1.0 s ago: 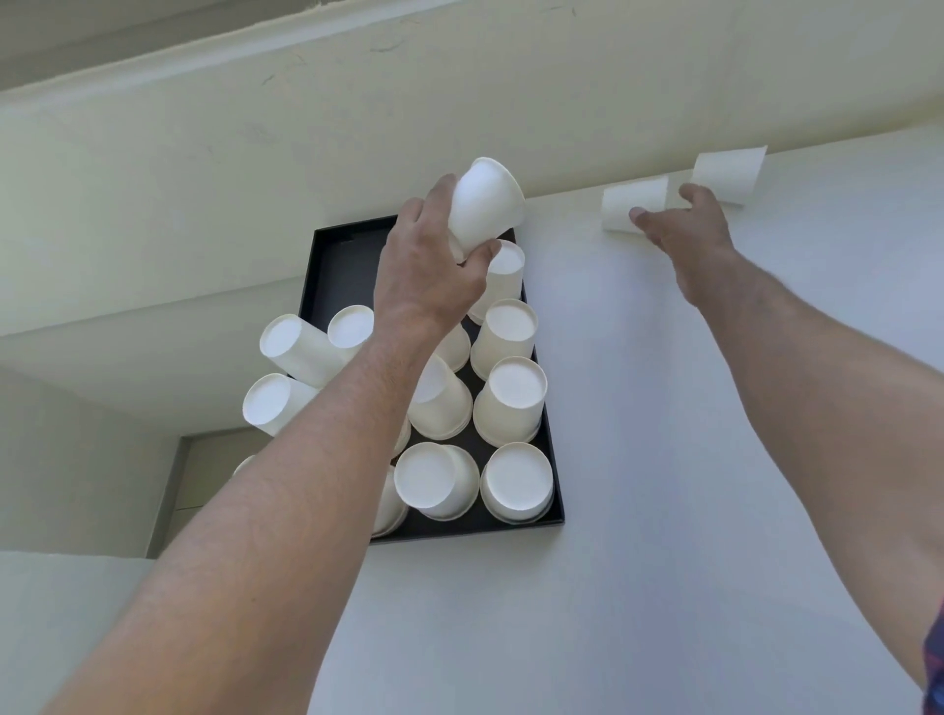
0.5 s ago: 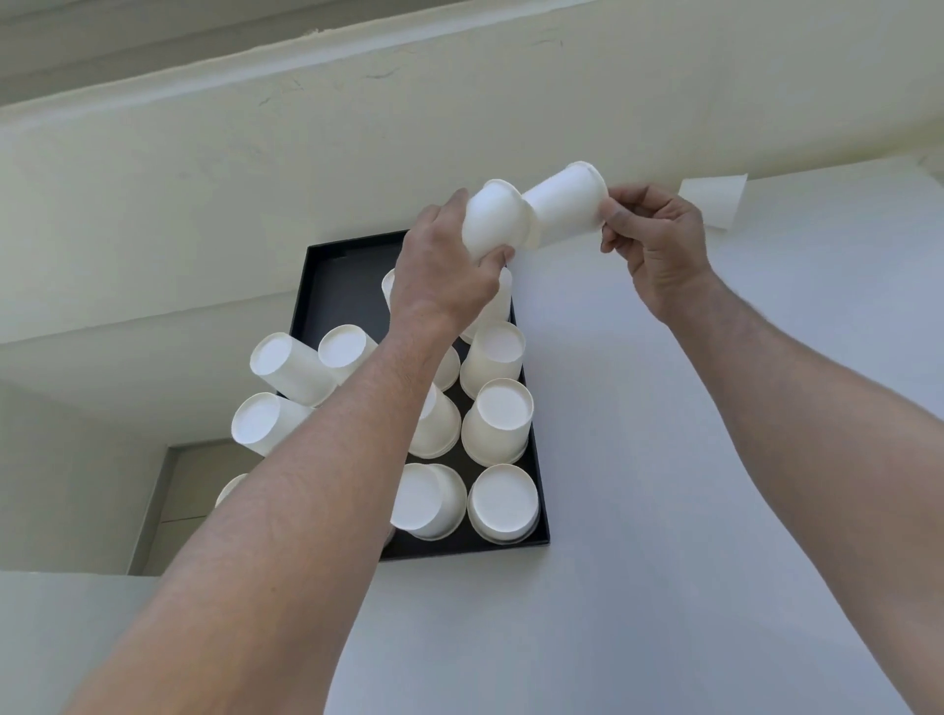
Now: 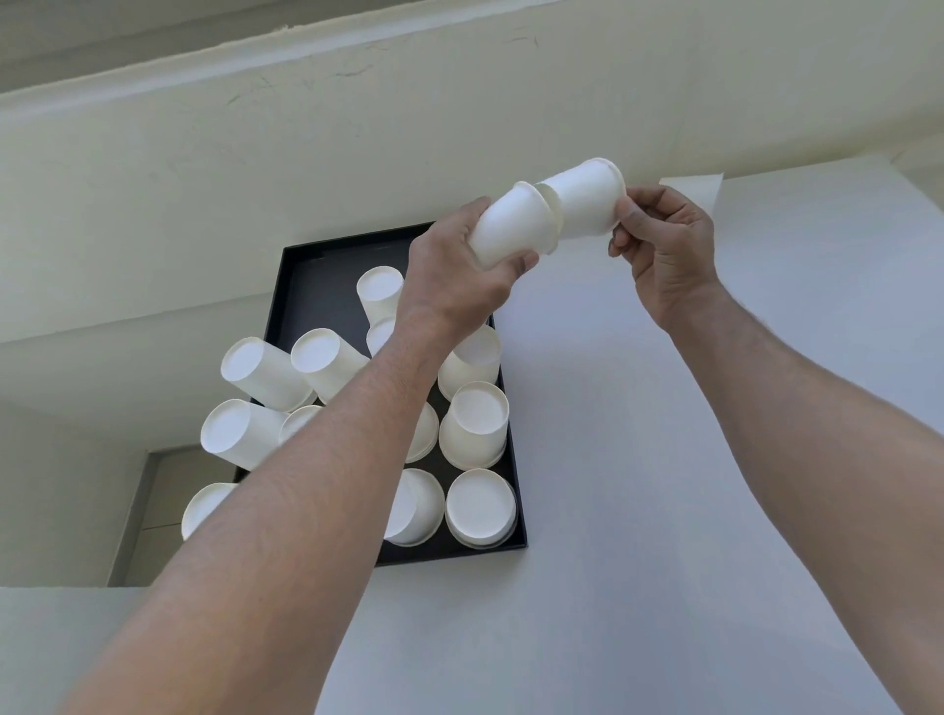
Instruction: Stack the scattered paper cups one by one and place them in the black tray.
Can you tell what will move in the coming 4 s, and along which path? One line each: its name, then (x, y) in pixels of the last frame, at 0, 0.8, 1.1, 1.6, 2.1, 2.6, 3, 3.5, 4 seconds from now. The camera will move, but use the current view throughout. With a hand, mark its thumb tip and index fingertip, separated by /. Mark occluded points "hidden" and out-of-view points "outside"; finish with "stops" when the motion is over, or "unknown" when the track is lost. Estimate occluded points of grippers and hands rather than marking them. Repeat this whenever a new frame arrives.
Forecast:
white paper cup: (515, 224) (536, 246) (530, 247) (540, 243) (530, 239) (444, 246) (303, 220) (296, 279) (297, 307)
white paper cup: (581, 199) (548, 240) (541, 241) (550, 238) (543, 235) (453, 246) (313, 223) (300, 284) (301, 310)
white paper cup: (693, 195) (693, 195) (680, 197) (629, 213) (602, 217) (461, 245) (311, 223) (293, 289) (293, 313)
left hand: (533, 253)/(505, 215) (543, 278)/(525, 210) (543, 277)/(519, 213) (555, 274)/(531, 214) (555, 267)/(513, 198) (491, 224)/(469, 217) (310, 167)/(313, 231) (274, 278)/(288, 285) (259, 335)/(296, 322)
right hand: (616, 213)/(618, 207) (700, 213)/(694, 212) (679, 212)/(676, 210) (663, 221)/(674, 213) (640, 228)/(641, 210) (516, 260)/(503, 236) (306, 272)/(299, 169) (292, 283)/(290, 233) (287, 305)/(293, 289)

